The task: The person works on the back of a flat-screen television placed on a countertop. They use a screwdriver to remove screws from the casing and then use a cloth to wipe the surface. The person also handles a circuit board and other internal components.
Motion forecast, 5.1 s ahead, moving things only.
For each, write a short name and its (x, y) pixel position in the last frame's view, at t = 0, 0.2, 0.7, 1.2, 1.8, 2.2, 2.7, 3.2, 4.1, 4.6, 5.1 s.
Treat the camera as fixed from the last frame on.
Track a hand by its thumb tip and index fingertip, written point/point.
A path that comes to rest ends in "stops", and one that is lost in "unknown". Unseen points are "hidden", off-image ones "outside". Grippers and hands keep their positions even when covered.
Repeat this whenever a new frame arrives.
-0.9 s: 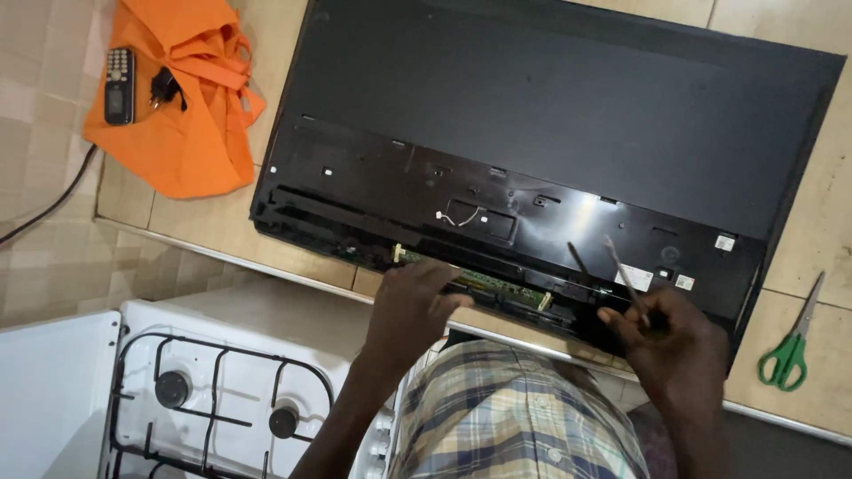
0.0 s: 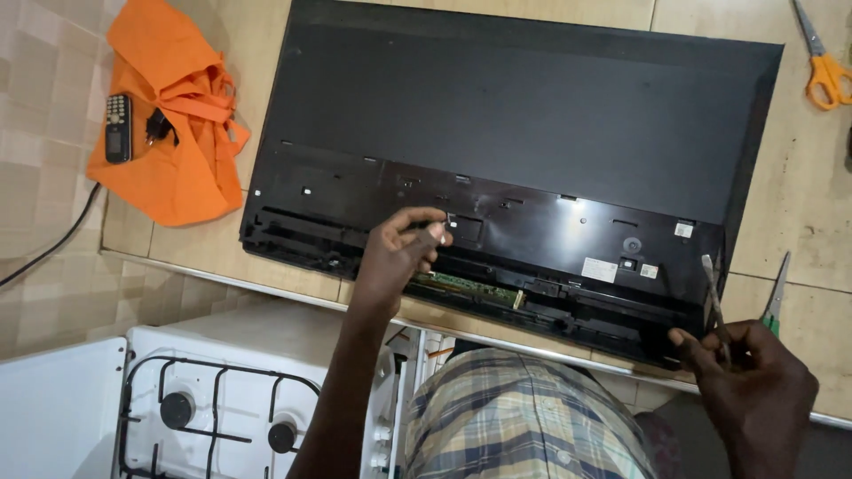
yellow-handled screwdriver: (720, 323) (759, 327) (851, 355) (803, 313) (813, 321) stops
long black plastic TV back cover: hidden hidden outside outside outside outside outside outside (126, 111) (183, 108) (195, 90)
left hand: (442, 231)/(445, 222) (430, 220)/(438, 197) (447, 233)/(448, 210) (512, 258)/(513, 238) (694, 271)/(699, 254) outside outside outside/(704, 203) (107, 192)/(79, 192) (165, 173)/(159, 184) (172, 184)/(181, 180)
right hand: (679, 336)/(708, 352) (714, 335)/(741, 350) (846, 367)/(841, 341) (790, 322)/(816, 309) outside outside outside (829, 158)/outside (470, 261)/(478, 241) (737, 327)/(737, 315) (846, 372)/(835, 365)

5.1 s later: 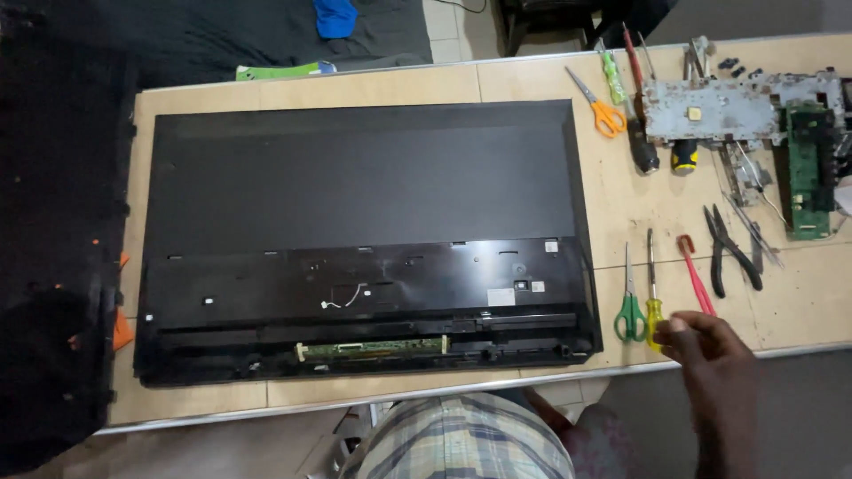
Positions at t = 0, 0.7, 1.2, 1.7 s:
yellow-handled screwdriver: (654, 293) (654, 293) (657, 301) (675, 293)
long black plastic TV back cover: (56, 226) (121, 230) stops
left hand: (39, 330)/(49, 322) (177, 309)/(158, 310) (180, 311)/(157, 313) (190, 318)/(163, 324)
right hand: (674, 322)/(669, 319) (587, 345)/(600, 321) (656, 327)/(669, 315) (669, 314)/(690, 301)

